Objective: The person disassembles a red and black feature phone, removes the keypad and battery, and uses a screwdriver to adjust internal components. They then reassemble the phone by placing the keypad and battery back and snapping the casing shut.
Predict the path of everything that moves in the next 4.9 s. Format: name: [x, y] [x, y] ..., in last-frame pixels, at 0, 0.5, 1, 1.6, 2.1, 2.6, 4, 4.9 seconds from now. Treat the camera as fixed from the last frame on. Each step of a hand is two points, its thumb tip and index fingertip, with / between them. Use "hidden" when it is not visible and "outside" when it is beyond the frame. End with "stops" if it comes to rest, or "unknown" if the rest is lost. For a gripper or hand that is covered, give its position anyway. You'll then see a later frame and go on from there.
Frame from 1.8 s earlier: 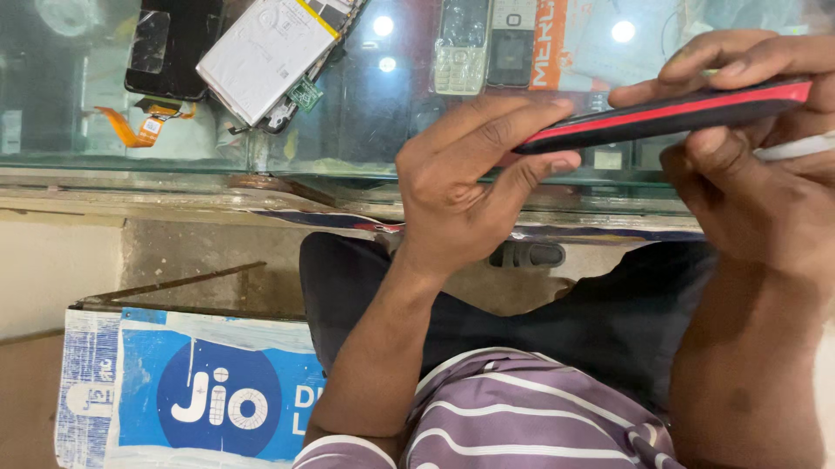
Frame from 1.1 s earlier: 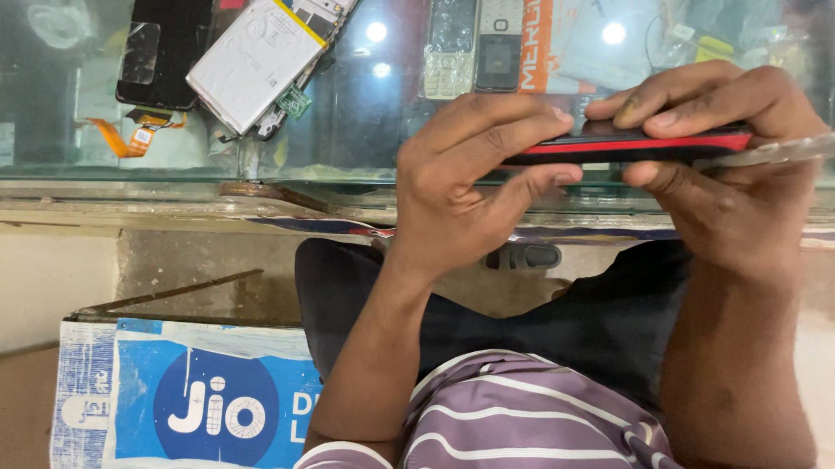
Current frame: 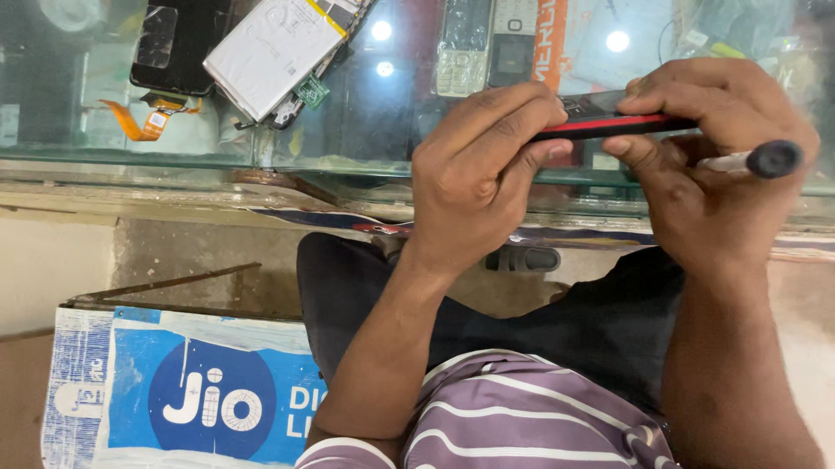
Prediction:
red and black feature phone: [607, 121] [604, 142] [604, 143] [621, 106] [684, 113] [657, 113] [653, 82] [640, 64]
white screwdriver with black cap: [733, 164] [754, 174] [734, 173] [716, 186] [785, 176] [755, 175] [818, 122] [794, 106]
left hand: [568, 139]/[558, 102] [595, 173]/[584, 113] [608, 187]/[596, 119] [589, 152]/[601, 108] [649, 160]/[642, 103] [659, 167]/[654, 96] [633, 117]/[617, 55] [579, 64]/[560, 44]
right hand: [610, 138]/[651, 110] [597, 153]/[636, 108] [592, 152]/[618, 117] [599, 131]/[641, 85] [693, 160]/[740, 89] [669, 154]/[719, 101] [766, 98]/[747, 69] [734, 94]/[677, 60]

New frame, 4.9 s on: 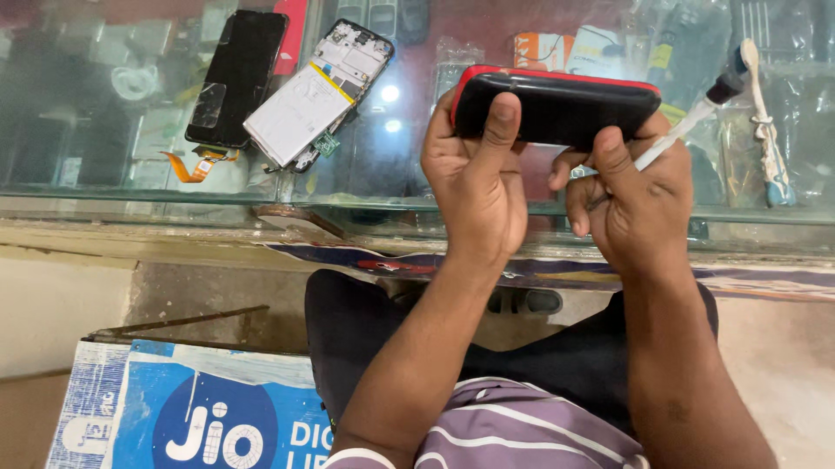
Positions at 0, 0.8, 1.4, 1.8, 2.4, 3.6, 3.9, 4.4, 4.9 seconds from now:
red and black feature phone: [556, 109] [518, 111] [544, 137] [531, 149] [540, 158] [540, 156] [540, 158] [540, 159] [551, 163]
white screwdriver with black cap: [668, 138] [606, 147] [740, 116] [685, 39] [636, 13] [662, 20] [662, 24] [662, 45] [612, 70]
left hand: [508, 109]/[497, 96] [515, 91]/[534, 89] [549, 152]/[563, 80] [483, 136]/[560, 85] [511, 136]/[564, 168] [509, 112]/[591, 121] [509, 116]/[587, 125] [516, 117]/[585, 125] [532, 122]/[584, 108]
right hand: [622, 129]/[588, 108] [568, 148]/[557, 123] [768, 93]/[681, 144] [651, 69]/[624, 72] [615, 20]/[598, 68] [644, 32]/[612, 68] [643, 60]/[618, 75] [638, 85]/[620, 103] [629, 30]/[607, 81]

